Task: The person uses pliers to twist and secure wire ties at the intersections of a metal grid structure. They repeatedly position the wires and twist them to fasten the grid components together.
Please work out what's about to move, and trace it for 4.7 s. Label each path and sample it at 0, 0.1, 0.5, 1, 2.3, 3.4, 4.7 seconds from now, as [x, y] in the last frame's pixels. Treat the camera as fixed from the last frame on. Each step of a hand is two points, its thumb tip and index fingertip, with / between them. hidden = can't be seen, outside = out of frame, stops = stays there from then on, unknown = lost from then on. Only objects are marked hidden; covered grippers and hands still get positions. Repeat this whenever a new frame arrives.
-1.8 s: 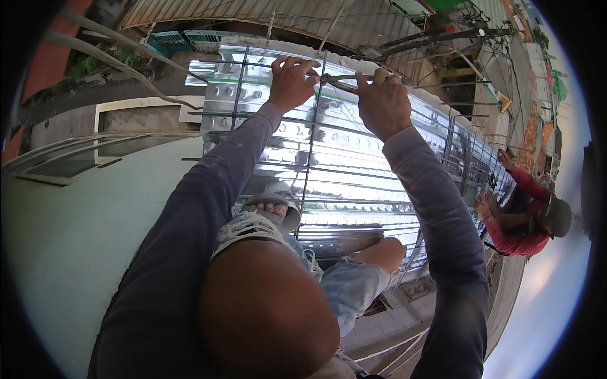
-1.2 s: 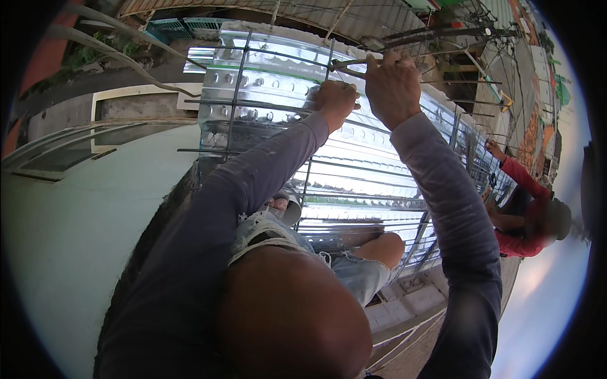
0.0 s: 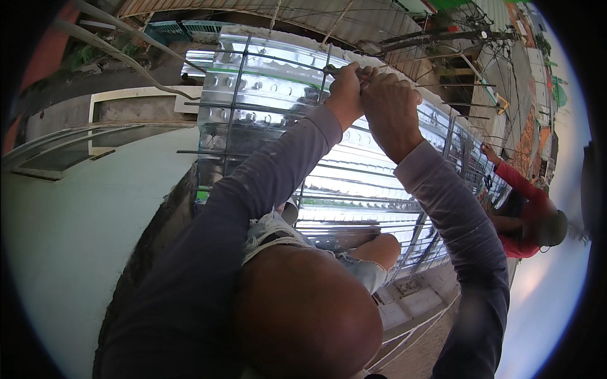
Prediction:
metal pincer pliers with red-marked handles: [360, 78] [360, 79] [368, 88] [355, 81] [356, 97] [353, 108] [345, 220]
left hand: [354, 63]/[363, 68] [354, 61]/[367, 72] [364, 69]/[372, 89] [359, 66]/[367, 77] [357, 66]/[369, 83] [360, 71]/[365, 84] [341, 198]/[329, 196]
right hand: [382, 103]/[382, 89] [369, 98]/[374, 90] [379, 112]/[392, 111] [374, 91]/[376, 92] [367, 115]/[371, 123] [356, 128]/[358, 124] [336, 235]/[352, 209]

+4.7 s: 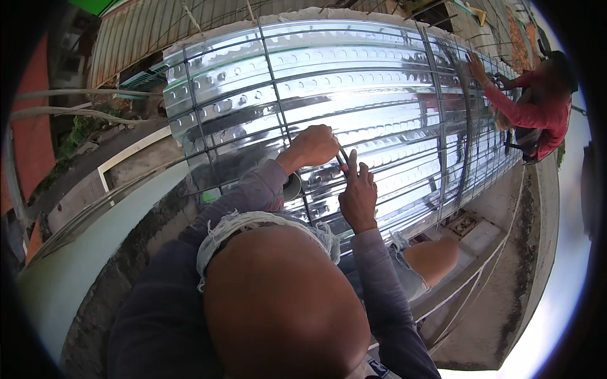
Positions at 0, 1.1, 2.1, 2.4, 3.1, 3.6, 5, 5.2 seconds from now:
metal pincer pliers with red-marked handles: [345, 163] [346, 163] [339, 178] stops
thin metal tie wire: [334, 140] [315, 89] [343, 117] [328, 117] [314, 124] [286, 85] [270, 74] [273, 69]
left hand: [338, 145]/[327, 149] [313, 93]/[326, 107] [339, 116]/[338, 114] [326, 110]/[328, 109] [299, 107]/[305, 107] [257, 89]/[251, 83] [272, 80]/[273, 71] [279, 81]/[270, 64]
right hand: [352, 185]/[355, 152] [338, 196]/[353, 173] [342, 120]/[334, 127] [330, 122]/[327, 123] [318, 133]/[316, 131] [308, 98]/[306, 102] [272, 79]/[280, 86] [276, 59]/[278, 64]

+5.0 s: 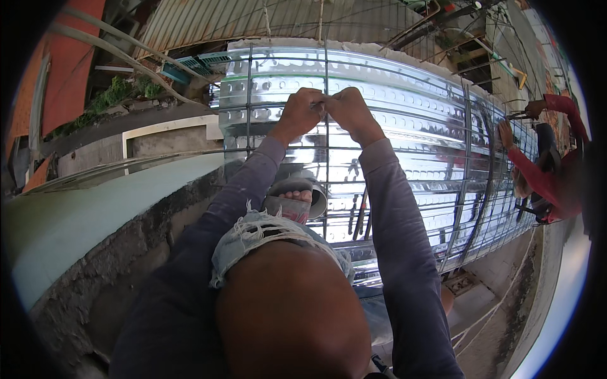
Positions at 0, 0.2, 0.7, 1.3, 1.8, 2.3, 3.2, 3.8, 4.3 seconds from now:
metal pincer pliers with red-marked handles: [363, 210] [363, 210] [363, 210] [373, 196] [360, 110] [352, 106] [354, 100] [337, 95] [348, 110]
thin metal tie wire: [325, 99] [329, 96] [332, 106] [336, 113] [331, 115] stops
left hand: [325, 106]/[327, 98] [331, 108]/[327, 90] [332, 102]/[329, 101] [340, 123]/[333, 104] [337, 127]/[337, 125] [333, 124]/[337, 123] [336, 127]/[337, 124] stops
right hand: [326, 104]/[331, 113] [334, 88]/[335, 93] [345, 113]/[346, 117] [362, 209]/[369, 208] [379, 126]/[366, 110] [370, 119]/[370, 110] [372, 106]/[375, 104] [359, 97]/[368, 89] [362, 121]/[368, 118]

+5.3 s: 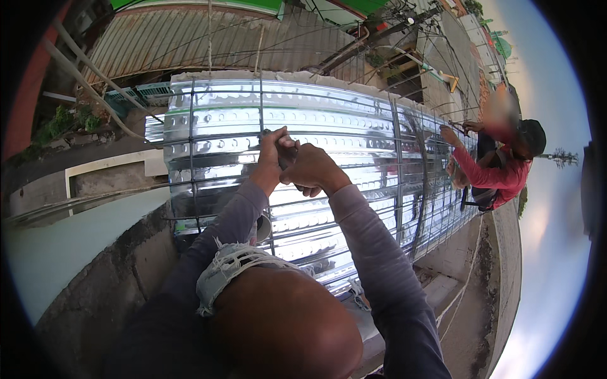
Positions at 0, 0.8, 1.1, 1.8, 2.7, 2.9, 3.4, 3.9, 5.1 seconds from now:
metal pincer pliers with red-marked handles: [286, 154] hidden hidden [294, 155] [305, 215] [332, 219] [335, 219] stops
thin metal tie wire: hidden hidden hidden hidden [278, 148] [274, 148] [304, 154] [271, 177] [273, 176]
left hand: [284, 127]/[282, 138] [272, 120]/[285, 130] [272, 117]/[280, 128] [275, 130]/[271, 138] [280, 146]/[280, 148] [276, 150]/[276, 151] [305, 154]/[304, 152] [257, 163]/[251, 167] [265, 177]/[268, 170]
right hand: [290, 173]/[294, 167] [265, 153]/[266, 154] [275, 148]/[279, 145] [278, 168]/[285, 157] [299, 234]/[289, 212] [317, 232]/[326, 217] [328, 180]/[332, 170] [295, 201]/[293, 202] [276, 186]/[278, 191]

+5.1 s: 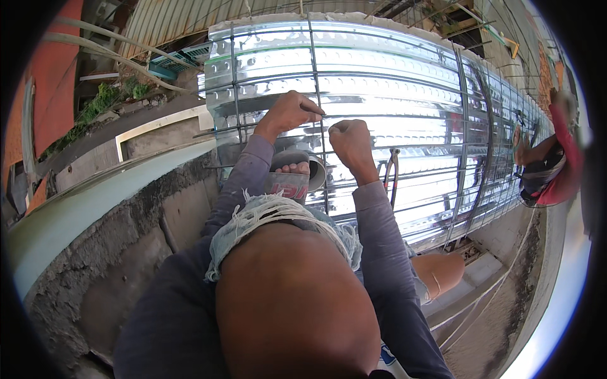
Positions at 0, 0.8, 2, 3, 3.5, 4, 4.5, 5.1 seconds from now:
metal pincer pliers with red-marked handles: [392, 177] [392, 177] [411, 184] [354, 113] [344, 112] [347, 149] [372, 153] [371, 174]
thin metal tie wire: [327, 119] [319, 108] [315, 116] [319, 111] [318, 113] [320, 114] [321, 113] hidden
left hand: [318, 120]/[321, 113] [321, 122]/[319, 113] [319, 108]/[315, 110] [319, 112]/[319, 114] [318, 107]/[319, 114] [322, 106]/[316, 113] [318, 100]/[319, 110] [309, 90]/[309, 105]
right hand: [330, 131]/[332, 136] [316, 103]/[328, 108] [375, 189]/[366, 200] [369, 119]/[369, 118] [356, 111]/[366, 111] [353, 171]/[362, 166] [342, 171]/[352, 162] [315, 165]/[310, 168]

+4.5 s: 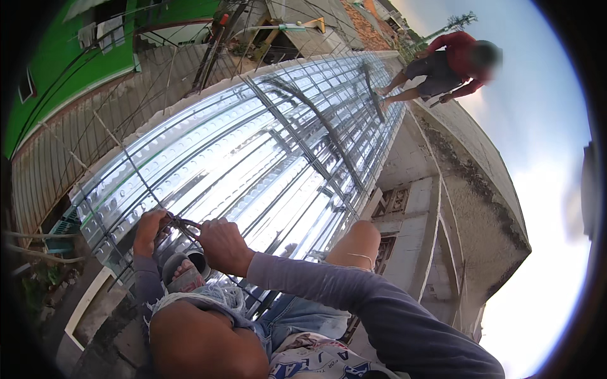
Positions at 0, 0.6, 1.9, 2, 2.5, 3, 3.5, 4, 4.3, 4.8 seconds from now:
metal pincer pliers with red-marked handles: [194, 228] [187, 240] [184, 229] [183, 230] [190, 235] [189, 241] [220, 220] [264, 224] [254, 227] [243, 234]
thin metal tie wire: [170, 217] hidden hidden hidden hidden [163, 214] [163, 210] [162, 217] [170, 203] [210, 220]
left hand: [161, 209]/[168, 216] [152, 205]/[159, 216] [151, 209]/[158, 222] [152, 209]/[158, 222] [158, 205]/[165, 217] [160, 206]/[167, 219] [163, 205]/[168, 215] [162, 215]/[163, 222] [179, 205]/[172, 207] [213, 214]/[214, 222]
right hand: [209, 248]/[210, 237] [184, 259]/[185, 264] [204, 259]/[205, 249] [205, 259]/[206, 250] [191, 258]/[199, 249] [196, 259]/[202, 261] [232, 237]/[238, 243] [273, 242]/[278, 242] [267, 246]/[271, 243] [258, 253]/[255, 239]

